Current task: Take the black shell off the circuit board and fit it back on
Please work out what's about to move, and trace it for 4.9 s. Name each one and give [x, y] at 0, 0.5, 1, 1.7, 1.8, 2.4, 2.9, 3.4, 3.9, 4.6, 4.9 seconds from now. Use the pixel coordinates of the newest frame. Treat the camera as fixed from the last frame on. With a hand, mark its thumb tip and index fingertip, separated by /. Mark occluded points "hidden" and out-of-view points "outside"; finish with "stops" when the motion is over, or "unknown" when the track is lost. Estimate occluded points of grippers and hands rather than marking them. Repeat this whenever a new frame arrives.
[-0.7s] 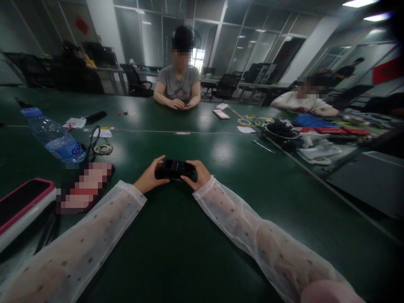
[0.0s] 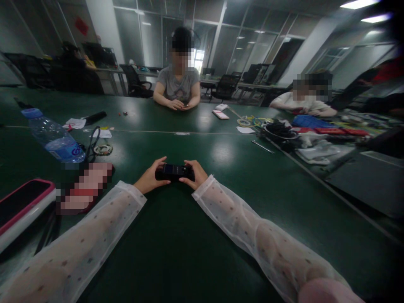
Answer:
black plastic shell: [175, 172] [174, 172] [175, 172] [183, 164] [190, 158] [192, 162] stops
left hand: [169, 182]/[166, 158] [170, 182]/[168, 159] [169, 183]/[168, 159] [169, 181]/[167, 160] [169, 181]/[167, 160] [169, 181]/[168, 160] [169, 181]/[169, 161] [170, 181]/[171, 166] stops
right hand: [180, 180]/[184, 162] [180, 183]/[181, 165] [180, 182]/[181, 166] [185, 173]/[191, 159] [190, 167]/[198, 156] stops

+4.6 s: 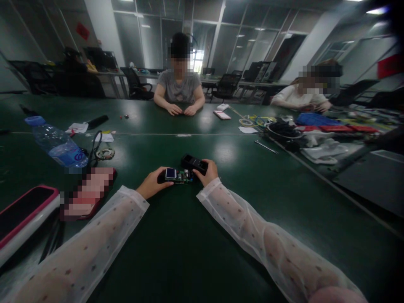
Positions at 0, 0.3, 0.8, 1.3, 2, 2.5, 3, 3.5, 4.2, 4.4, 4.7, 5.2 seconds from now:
black plastic shell: [195, 165] [195, 165] [195, 164] [200, 159] [183, 170] [177, 175] [178, 175] stops
left hand: [173, 183]/[173, 170] [173, 182]/[173, 170] [172, 181]/[172, 169] [171, 181]/[173, 168] [171, 182]/[171, 169] [173, 183]/[170, 162] [172, 182]/[172, 166] stops
right hand: [195, 170]/[202, 161] [195, 169]/[202, 161] [194, 169]/[202, 160] [197, 166]/[206, 157] [187, 177]/[190, 161] [182, 185]/[185, 165] [183, 184]/[185, 168] stops

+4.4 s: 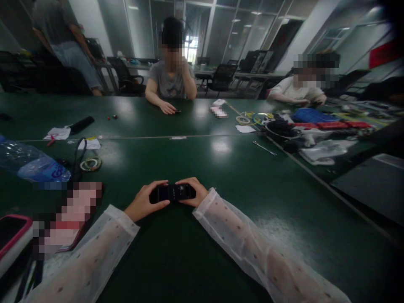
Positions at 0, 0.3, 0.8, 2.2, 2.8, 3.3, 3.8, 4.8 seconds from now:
black plastic shell: [173, 193] [173, 193] [173, 193] [173, 186] [172, 183] [172, 180] [175, 181] [194, 169]
left hand: [167, 201]/[167, 182] [167, 202]/[167, 183] [167, 203]/[167, 183] [166, 196]/[165, 180] [167, 191]/[165, 179] [166, 186]/[162, 176] [167, 192]/[161, 174] [165, 190]/[162, 176]
right hand: [180, 202]/[177, 185] [180, 204]/[177, 185] [180, 202]/[179, 184] [181, 193]/[181, 175] [181, 188]/[182, 173] [180, 185]/[181, 172] [181, 189]/[182, 172] [194, 176]/[203, 165]

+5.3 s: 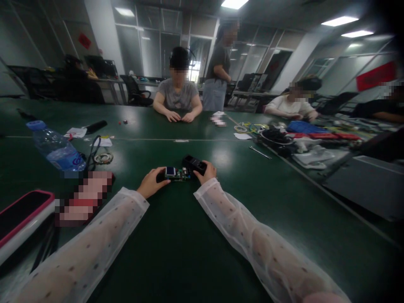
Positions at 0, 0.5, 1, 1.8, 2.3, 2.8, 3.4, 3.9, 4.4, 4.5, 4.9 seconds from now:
black plastic shell: [195, 165] [184, 163] [181, 167] [176, 174] [176, 176] [177, 176] [177, 176] [176, 175] [178, 173] stops
right hand: [195, 171]/[202, 161] [189, 171]/[194, 158] [186, 174]/[188, 160] [183, 184]/[183, 168] [181, 185]/[182, 169] [182, 186]/[182, 171] [183, 184]/[183, 170] [182, 182]/[183, 170] [183, 181]/[184, 167] stops

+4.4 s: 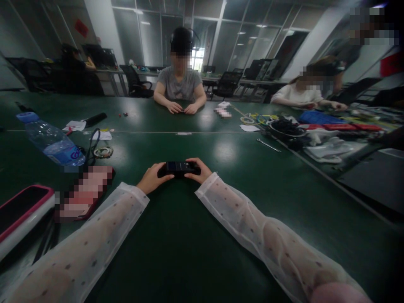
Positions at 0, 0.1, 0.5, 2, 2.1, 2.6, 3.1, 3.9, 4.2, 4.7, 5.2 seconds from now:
black plastic shell: [181, 168] [181, 168] [182, 169] [202, 157] [202, 157] [202, 157] [189, 158] [180, 169] stops
right hand: [186, 176]/[187, 162] [185, 176]/[187, 162] [185, 176]/[189, 163] [202, 159]/[212, 153] [199, 162]/[212, 154] [201, 162]/[211, 155] [193, 166]/[198, 153] [185, 179]/[186, 160] [186, 180]/[187, 164] stops

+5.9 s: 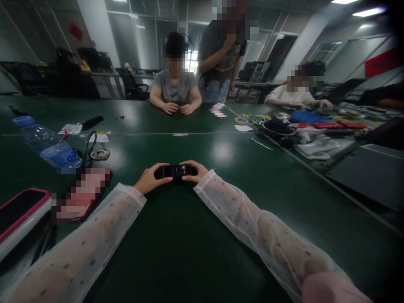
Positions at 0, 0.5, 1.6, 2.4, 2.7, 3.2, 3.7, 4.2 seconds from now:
black plastic shell: [176, 172] [176, 172] [178, 168] [192, 153] [195, 154] [197, 157] [195, 153] [179, 162]
right hand: [183, 178]/[181, 165] [184, 179]/[181, 165] [183, 176]/[184, 162] [193, 159]/[197, 154] [194, 161]/[203, 155] [194, 164]/[206, 153] [194, 161]/[203, 152] [185, 169]/[189, 156]

